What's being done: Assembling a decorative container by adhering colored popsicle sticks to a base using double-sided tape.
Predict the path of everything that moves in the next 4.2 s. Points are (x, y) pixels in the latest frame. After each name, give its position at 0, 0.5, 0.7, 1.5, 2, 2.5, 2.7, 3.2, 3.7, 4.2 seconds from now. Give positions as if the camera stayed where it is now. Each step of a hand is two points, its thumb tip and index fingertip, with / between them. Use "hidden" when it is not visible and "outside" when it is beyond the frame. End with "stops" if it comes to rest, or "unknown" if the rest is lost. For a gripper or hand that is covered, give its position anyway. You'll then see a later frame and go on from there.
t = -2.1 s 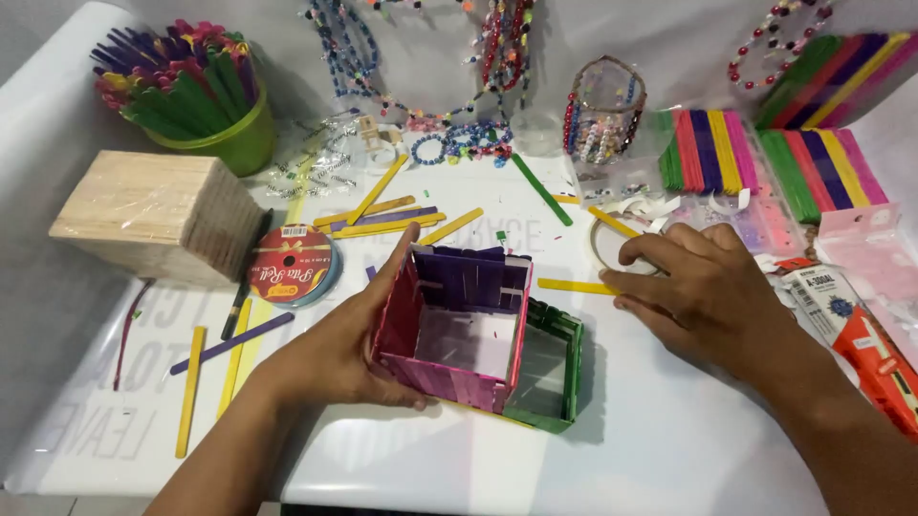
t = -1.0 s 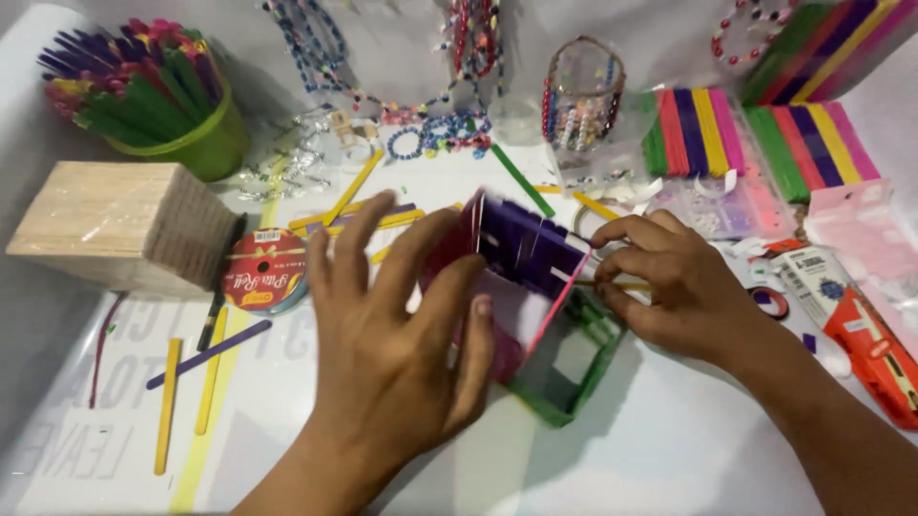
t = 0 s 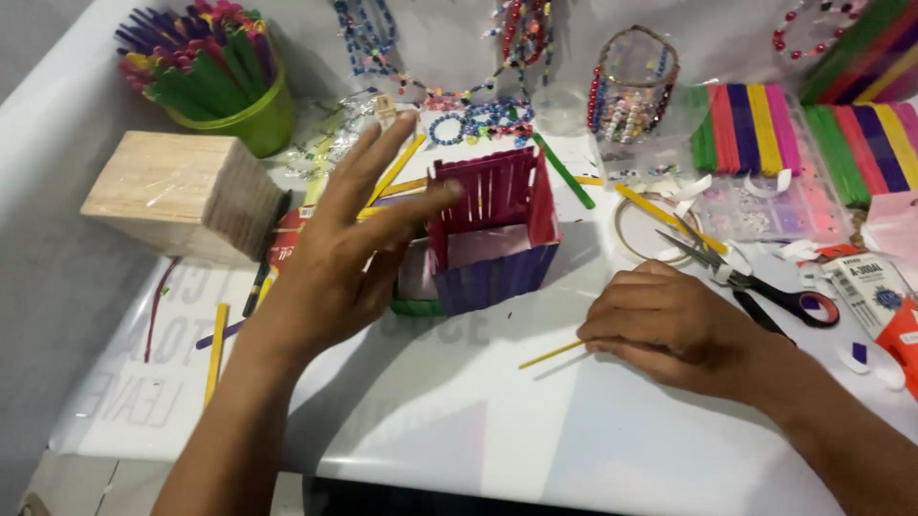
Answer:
multicolored popsicle stick container: (480, 236) (471, 238) (478, 235) (490, 230) (484, 226) (487, 223) (489, 226) (493, 224) (489, 214) (489, 211)
yellow popsicle stick: (556, 353) (459, 323) (458, 319) (492, 310) (471, 300) (482, 297) (491, 307) (483, 297) stops
left hand: (403, 221)/(455, 191) (433, 327)/(417, 199) (438, 363)/(423, 205) (453, 325)/(440, 212) (448, 302)/(414, 284) (442, 301)/(421, 277) (443, 307)/(421, 282) (441, 299)/(414, 283) (420, 277)/(408, 288) (443, 281)/(409, 286)
right hand: (593, 346)/(584, 341) (496, 324)/(493, 323) (495, 319)/(485, 320) (545, 313)/(544, 266) (535, 317)/(580, 297) (527, 311)/(548, 278) (527, 302)/(546, 282) (529, 305)/(549, 280) (529, 299)/(543, 280) (537, 274)/(558, 196)

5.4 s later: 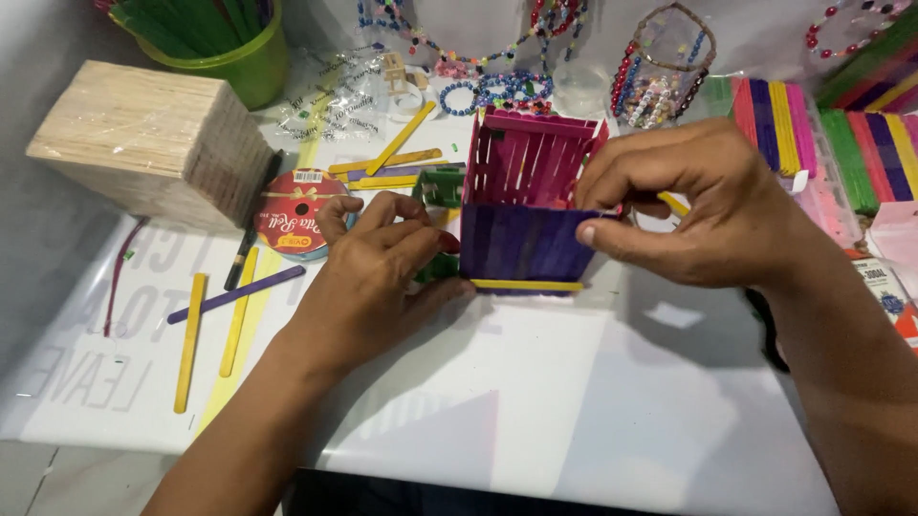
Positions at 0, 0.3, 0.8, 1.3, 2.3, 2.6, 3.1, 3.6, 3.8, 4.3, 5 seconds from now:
multicolored popsicle stick container: (522, 208) (562, 260) (539, 259) (557, 266) (539, 256) (532, 254) (542, 252) (546, 247) (546, 248) (547, 246) (555, 244)
yellow popsicle stick: (522, 285) (597, 316) (554, 262) (565, 263) (551, 290) (544, 296) (557, 298) (565, 293) stops
left hand: (469, 287)/(448, 257) (515, 345)/(458, 233) (520, 272)/(483, 186) (524, 277)/(500, 189) (486, 315)/(500, 287) (490, 316)/(488, 299) (485, 322)/(500, 304) (494, 328)/(509, 307) (502, 330)/(511, 307) (509, 322)/(511, 310) (509, 316)/(517, 306)
right hand: (572, 227)/(593, 227) (638, 159)/(653, 178) (584, 181)/(595, 197) (650, 181)/(643, 157) (610, 319)/(615, 295) (613, 312)/(606, 299) (613, 299)/(625, 293) (622, 294)/(634, 284) (621, 294)/(632, 283) (623, 287)/(634, 281) (619, 286)/(628, 281)

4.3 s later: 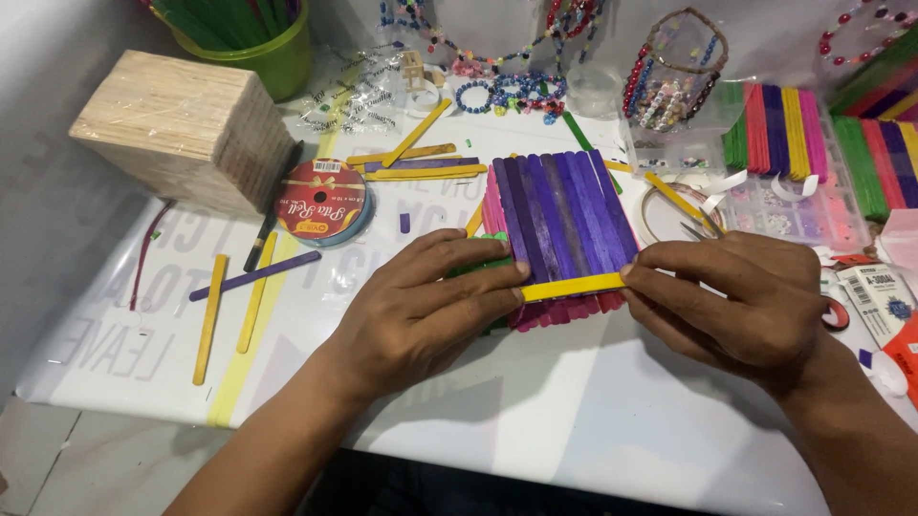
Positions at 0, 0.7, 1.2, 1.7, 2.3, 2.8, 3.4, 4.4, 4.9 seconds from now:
yellow popsicle stick: (569, 287) (573, 287) (572, 287) (589, 282) (586, 285) (582, 281) (583, 279) (572, 277) (576, 277)
left hand: (513, 312)/(515, 299) (513, 306)/(521, 296) (520, 310)/(522, 296) (514, 301)/(520, 297) (517, 305)/(530, 295) (517, 302)/(530, 295) (530, 290)/(530, 288) (499, 305)/(514, 283) (506, 310)/(521, 286)
right hand: (625, 284)/(636, 278) (621, 282)/(630, 277) (616, 291)/(634, 285) (621, 306)/(664, 254) (630, 280)/(647, 269) (629, 280)/(645, 276) (624, 279)/(643, 274) (630, 281)/(640, 271) (632, 282)/(641, 270)

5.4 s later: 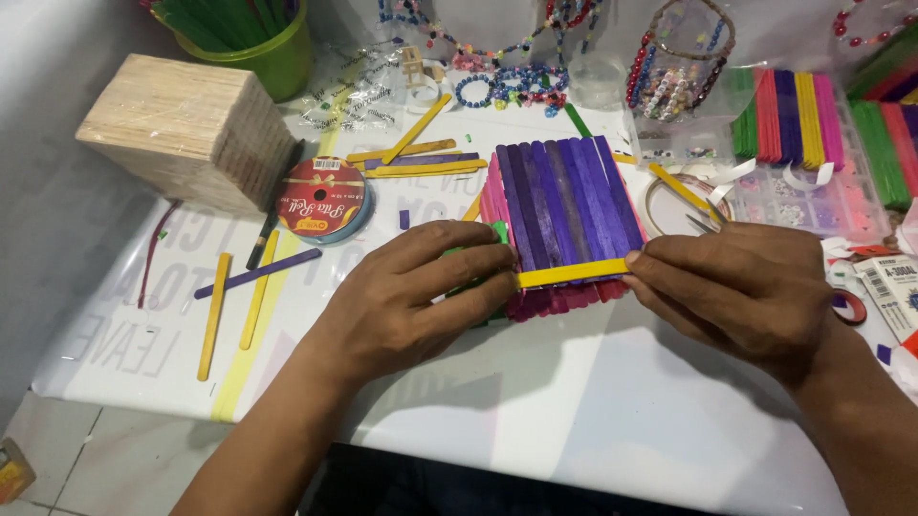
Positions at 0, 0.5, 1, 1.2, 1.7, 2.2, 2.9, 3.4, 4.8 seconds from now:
yellow popsicle stick: (571, 272) (570, 273) (576, 272) (592, 269) (587, 269) (588, 270) (582, 270) stops
left hand: (501, 298)/(512, 283) (507, 291)/(508, 287) (517, 288)/(526, 279) (516, 293)/(528, 280) (512, 290)/(527, 277) (515, 292)/(532, 281) (511, 294)/(521, 286) (511, 293)/(521, 283) (540, 280)/(512, 289)
right hand: (631, 277)/(637, 267) (628, 279)/(633, 266) (621, 278)/(638, 269) (619, 310)/(668, 249) (630, 281)/(658, 268) (625, 280)/(656, 268) (639, 281)/(668, 260) (668, 264)/(644, 259) (612, 287)/(641, 267)

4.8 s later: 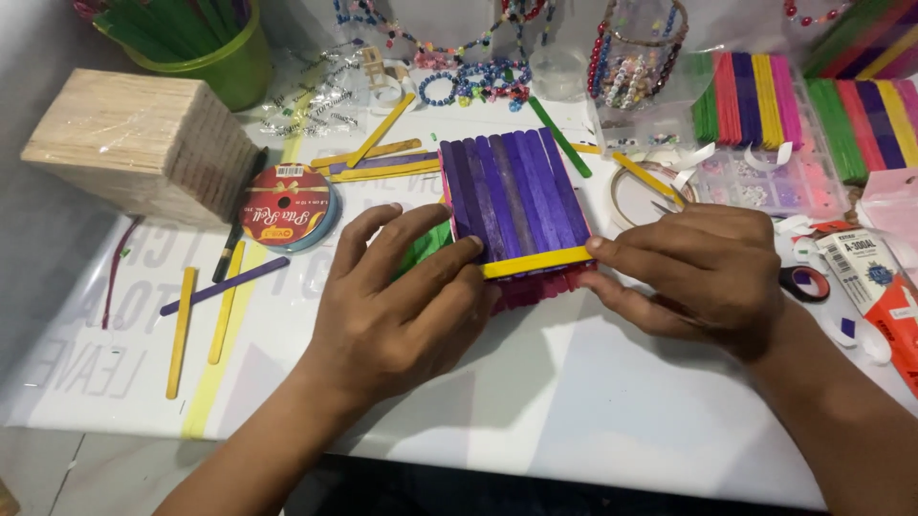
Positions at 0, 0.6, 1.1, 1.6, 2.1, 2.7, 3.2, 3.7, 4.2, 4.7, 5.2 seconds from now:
left hand: (494, 274)/(467, 284) (494, 271)/(474, 285) (494, 270)/(477, 288) (465, 333)/(476, 275) (455, 277)/(471, 267) (462, 288)/(477, 264) (463, 289)/(482, 262) (463, 289)/(482, 263) (463, 288)/(482, 262) (444, 273)/(479, 262) (472, 306)/(479, 267)
right hand: (574, 276)/(600, 255) (587, 247)/(599, 241) (590, 242)/(598, 242) (590, 241)/(595, 240) (591, 243)/(598, 234) stops

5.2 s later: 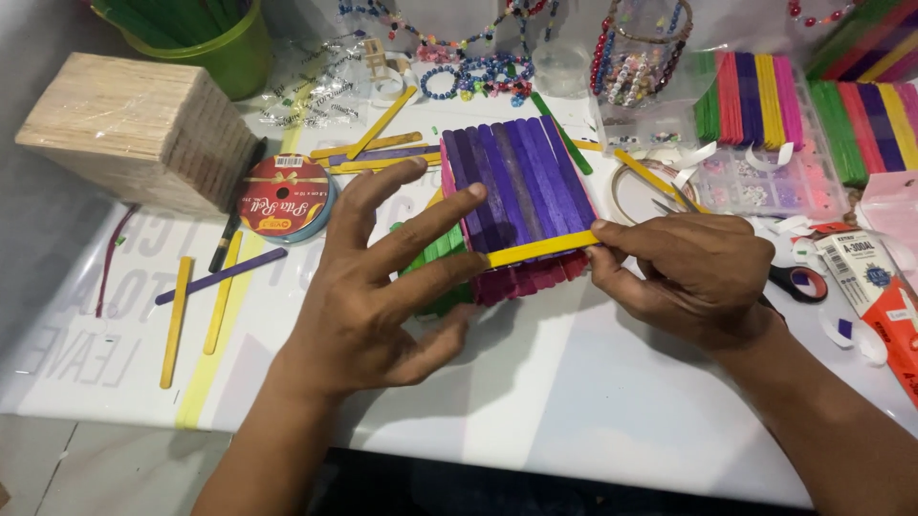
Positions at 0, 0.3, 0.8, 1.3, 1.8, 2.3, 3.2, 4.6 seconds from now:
multicolored popsicle stick container: (506, 209) (508, 208) (507, 208) (509, 209) (508, 209) (485, 218) (493, 217) (503, 220)
yellow popsicle stick: (539, 249) (542, 248) (541, 247) (543, 248) (540, 245) (499, 258) stops
white double-sided tape roll: (651, 192) (651, 192) (651, 192) (651, 192) (651, 192) (663, 188) (721, 186) hidden
left hand: (470, 302)/(478, 263) (499, 265)/(478, 268) (494, 269)/(479, 270) (493, 269)/(478, 270) (489, 267)/(469, 264) (482, 300)/(454, 239) (427, 300)/(475, 225) (393, 305)/(467, 206)
right hand: (595, 236)/(598, 229) (595, 234)/(599, 230) (593, 233)/(598, 227) (619, 260)/(629, 211) (709, 219)/(713, 169) (699, 200)/(702, 190) (775, 171)/(764, 172) (593, 274)/(592, 217)

